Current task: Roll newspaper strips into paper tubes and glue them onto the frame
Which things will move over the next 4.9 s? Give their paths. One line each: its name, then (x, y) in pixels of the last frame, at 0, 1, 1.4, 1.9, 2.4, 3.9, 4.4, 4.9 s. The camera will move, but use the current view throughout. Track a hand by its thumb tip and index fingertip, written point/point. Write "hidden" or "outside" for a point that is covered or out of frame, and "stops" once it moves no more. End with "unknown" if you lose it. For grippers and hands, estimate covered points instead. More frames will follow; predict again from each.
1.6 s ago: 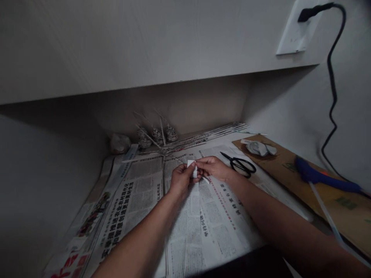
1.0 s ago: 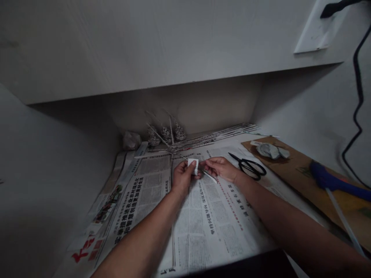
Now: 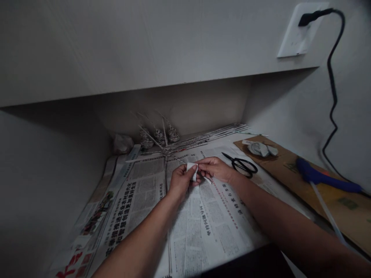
left hand: (198, 165)/(198, 168) (200, 167)/(198, 169) (202, 169)/(202, 171) (200, 168)/(200, 171) (201, 168)/(201, 171) (203, 172)/(202, 173) (203, 172)/(201, 171) (201, 168)/(201, 172)
right hand: (199, 166)/(193, 165) (198, 168)/(195, 168) (199, 165)/(198, 166) (200, 165)/(194, 165) (199, 165)/(197, 167) (198, 164)/(200, 167) (200, 162)/(197, 167) (199, 166)/(196, 170)

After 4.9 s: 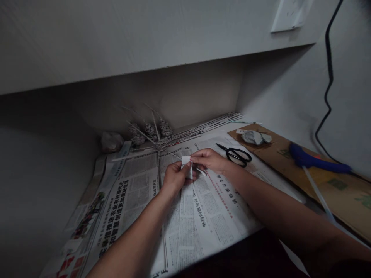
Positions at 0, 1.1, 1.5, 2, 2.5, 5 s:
left hand: (194, 162)/(194, 166) (196, 165)/(195, 167) (195, 165)/(195, 167) (198, 169)/(196, 168) (195, 164)/(195, 167) (220, 122)/(221, 120)
right hand: (191, 159)/(189, 163) (191, 159)/(189, 162) (191, 158)/(190, 161) (188, 159)/(193, 161) (188, 160)/(187, 163) (192, 148)/(189, 149)

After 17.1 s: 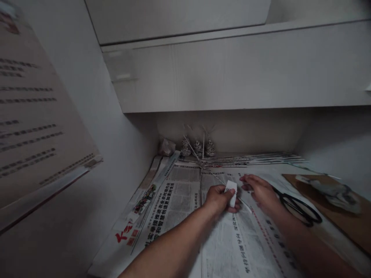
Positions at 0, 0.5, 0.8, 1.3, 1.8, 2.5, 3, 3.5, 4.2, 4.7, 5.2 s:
right hand: (247, 174)/(244, 177) (237, 185)/(237, 192) (239, 183)/(239, 192) (241, 181)/(238, 188) (239, 181)/(237, 184) (235, 181)/(232, 186) (237, 188)/(231, 185) (233, 188)/(233, 187) stops

